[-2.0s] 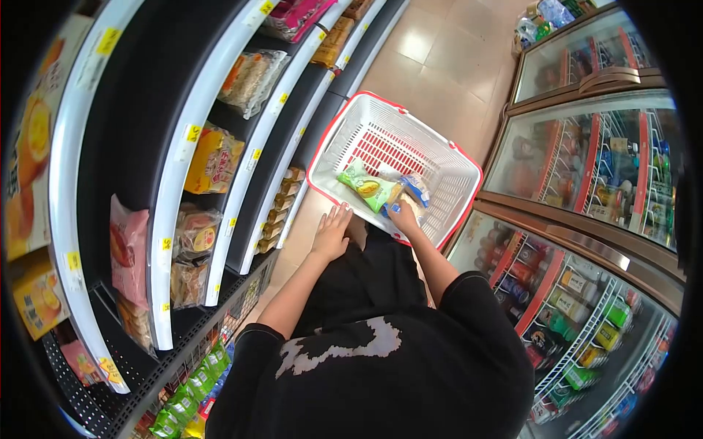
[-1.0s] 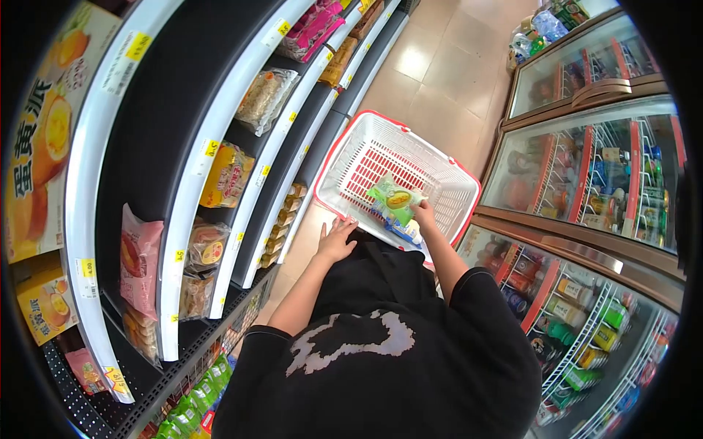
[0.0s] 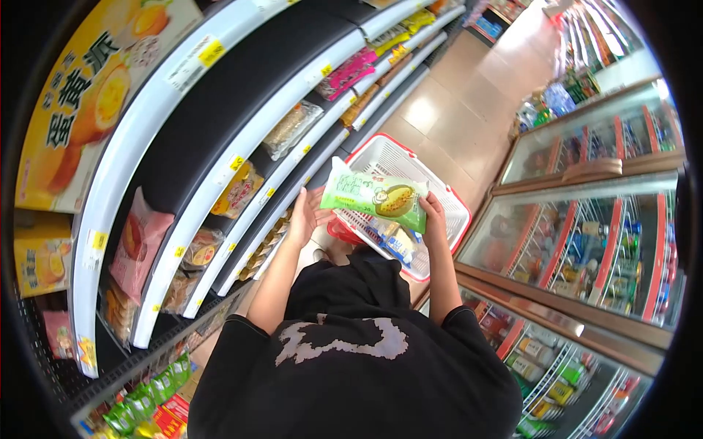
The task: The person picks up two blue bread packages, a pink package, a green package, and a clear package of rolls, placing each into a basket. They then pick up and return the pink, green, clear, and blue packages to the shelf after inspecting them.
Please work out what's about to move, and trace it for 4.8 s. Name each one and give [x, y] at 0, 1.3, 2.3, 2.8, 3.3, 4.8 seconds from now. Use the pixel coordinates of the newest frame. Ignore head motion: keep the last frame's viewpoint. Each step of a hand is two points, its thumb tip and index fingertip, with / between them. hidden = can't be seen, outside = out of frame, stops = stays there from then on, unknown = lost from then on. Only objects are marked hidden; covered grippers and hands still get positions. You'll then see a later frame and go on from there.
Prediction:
green bread package: [375, 196] [255, 248] [211, 166] [178, 158] [172, 170] [174, 169]
left hand: [301, 187]/[324, 188] [192, 286]/[212, 270] [174, 244]/[161, 236] [140, 230]/[122, 226] [158, 207]/[124, 201] [174, 205]/[136, 198]
right hand: [421, 198]/[416, 191] [285, 197]/[277, 180] [246, 111]/[237, 109] [176, 121]/[186, 115] [175, 138]/[189, 116] [198, 168]/[164, 130]

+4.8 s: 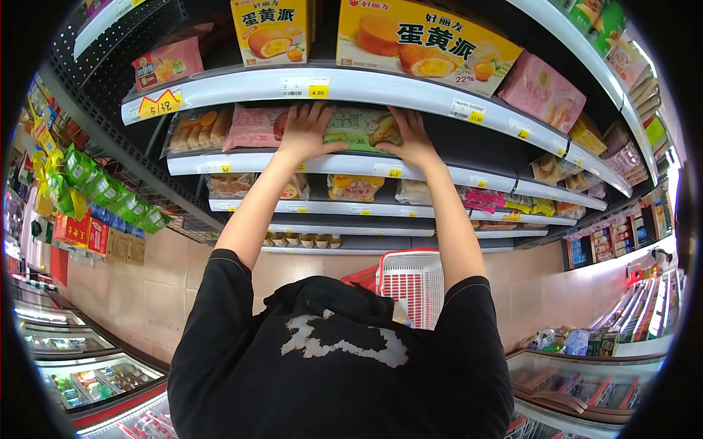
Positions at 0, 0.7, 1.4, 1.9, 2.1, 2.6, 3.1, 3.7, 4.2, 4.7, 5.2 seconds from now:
blue and clear toast package: hidden hidden hidden hidden [402, 320] [403, 317] [411, 309] [429, 283] [413, 273] [404, 271] [412, 274]
left hand: [345, 144]/[330, 108] [323, 153]/[337, 105] [336, 133]/[333, 104] [375, 262]/[392, 253] [372, 293]/[393, 286] [364, 314]/[390, 302] [380, 303]/[388, 295] [409, 271]/[418, 258] [390, 263]/[396, 248] [388, 244]/[391, 225] [387, 284]/[407, 235]
right hand: [379, 148]/[391, 106] [378, 146]/[390, 109] [387, 137]/[408, 107] [403, 306]/[419, 294] [388, 349]/[400, 342] [398, 318]/[398, 320] [415, 307]/[414, 308] [485, 313]/[459, 287] [429, 300]/[450, 273] [434, 286]/[439, 266] [438, 287]/[441, 267]

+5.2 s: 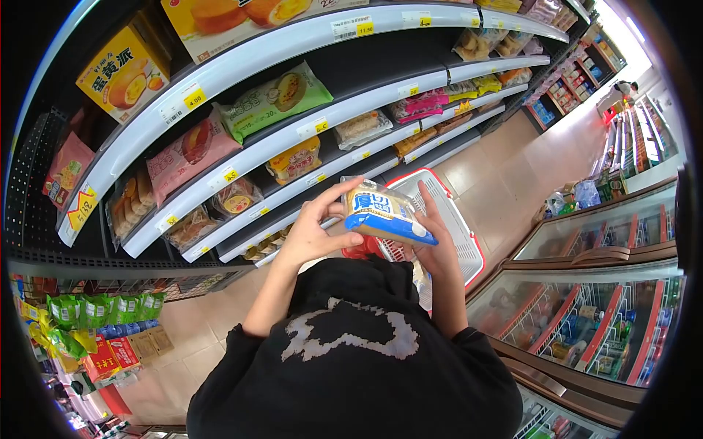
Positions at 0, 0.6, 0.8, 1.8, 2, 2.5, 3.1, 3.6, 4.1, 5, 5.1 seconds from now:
blue and clear toast package: [387, 214] [383, 209] [386, 203] [351, 70] [346, 72] stops
blue and clear toast package: hidden hidden hidden hidden hidden hidden [419, 265] [414, 269] [415, 271] [396, 189] [386, 184]
left hand: [363, 240]/[358, 180] [344, 204]/[356, 183] [351, 203]/[359, 182] [347, 104]/[330, 68] [345, 104]/[331, 71] [341, 101]/[327, 72] [374, 214]/[391, 201] [371, 260]/[384, 241] [371, 261]/[383, 241] [379, 199]/[378, 186] [368, 196]/[367, 184]
right hand: [420, 212]/[414, 191] [414, 212]/[407, 187] [420, 206]/[413, 185] [370, 61]/[375, 47] [365, 64]/[369, 53] [372, 83]/[386, 59] [421, 271]/[432, 257] [424, 271]/[439, 272] [430, 263]/[426, 267] [407, 240]/[415, 219] [408, 230]/[412, 216]

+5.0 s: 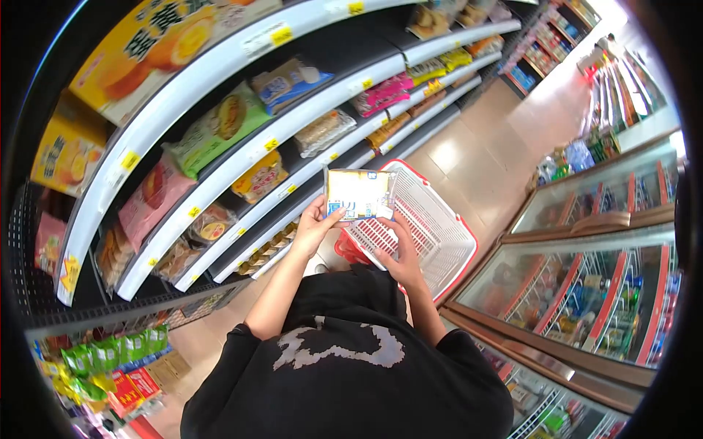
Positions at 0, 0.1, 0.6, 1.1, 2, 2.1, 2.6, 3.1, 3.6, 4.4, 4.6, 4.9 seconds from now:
blue and clear toast package: [359, 195] [344, 195] [311, 205] [298, 223] [301, 214] [301, 210] [291, 74] stops
left hand: [342, 210]/[341, 195] [327, 211]/[325, 197] [285, 231]/[283, 212] [250, 224]/[264, 223] [252, 212]/[271, 210] [255, 209]/[272, 206] [284, 102]/[245, 75] [298, 117]/[260, 78] [331, 177]/[329, 145] [361, 268]/[368, 244] [360, 268]/[364, 245] [358, 253]/[354, 237]
right hand: [378, 249]/[382, 225] [375, 241]/[377, 225] [329, 217]/[328, 195] [313, 231]/[313, 203] [325, 218]/[329, 185] [326, 213]/[331, 179] [319, 58]/[333, 38] [304, 64]/[313, 49] [381, 143]/[402, 120] [399, 278]/[425, 266] [403, 276]/[421, 263] [407, 264]/[424, 254]

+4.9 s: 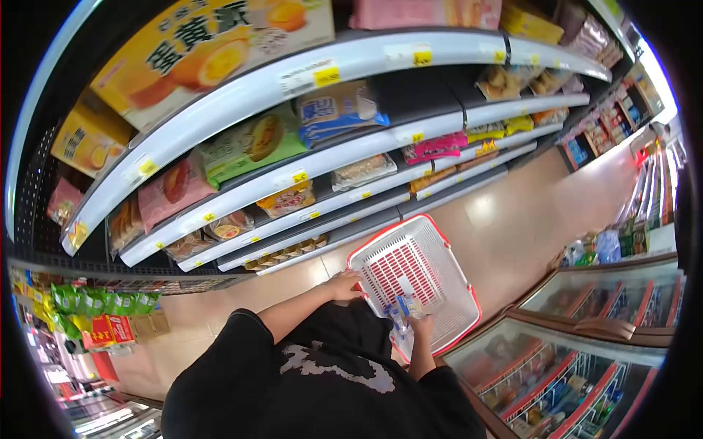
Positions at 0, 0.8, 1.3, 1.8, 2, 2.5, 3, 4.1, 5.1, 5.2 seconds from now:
blue and clear toast package: [404, 312] [319, 240] [318, 233] [326, 237] [328, 235] [360, 152] [345, 101] [344, 104] [341, 98] [341, 98]
left hand: [359, 296]/[362, 278] [295, 253]/[304, 239] [274, 244]/[293, 237] [283, 260]/[292, 243] [290, 258]/[294, 236] [325, 213]/[300, 161] [340, 126]/[303, 87] [327, 131]/[286, 93] [332, 288]/[345, 269] [343, 284]/[353, 263]
right hand: [404, 317]/[425, 312] [337, 272]/[330, 234] [334, 270]/[354, 229] [343, 274]/[369, 235] [349, 272]/[374, 234] [408, 168]/[417, 149] [376, 84]/[391, 81] [374, 100]/[402, 83] [381, 329]/[395, 318] [384, 326]/[397, 317]

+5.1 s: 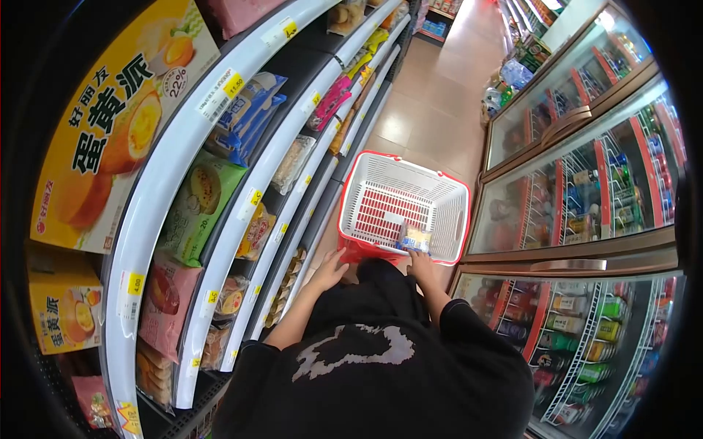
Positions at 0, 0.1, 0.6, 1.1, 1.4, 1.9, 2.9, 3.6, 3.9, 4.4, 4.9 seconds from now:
blue and clear toast package: [414, 238] [414, 238] [414, 238] [414, 238] [406, 227] [404, 209] [335, 151] [355, 147] [355, 148] [351, 149] [307, 61]
left hand: [347, 268]/[343, 247] [352, 259]/[345, 237] [381, 196]/[365, 178] [384, 189]/[370, 170] [385, 188]/[369, 170] [384, 190]/[368, 174] [350, 124]/[331, 124] [387, 116]/[361, 108] [384, 117]/[359, 109] [375, 114]/[352, 108] [363, 78]/[343, 51]
right hand: [409, 266]/[410, 250] [409, 263]/[411, 248] [418, 202]/[420, 204] [426, 199]/[431, 186] [424, 202]/[424, 189] [417, 191]/[417, 182] [387, 111]/[366, 95] [410, 106]/[393, 92] [407, 107]/[390, 92] [404, 107]/[386, 93] [336, 35]/[331, 33]

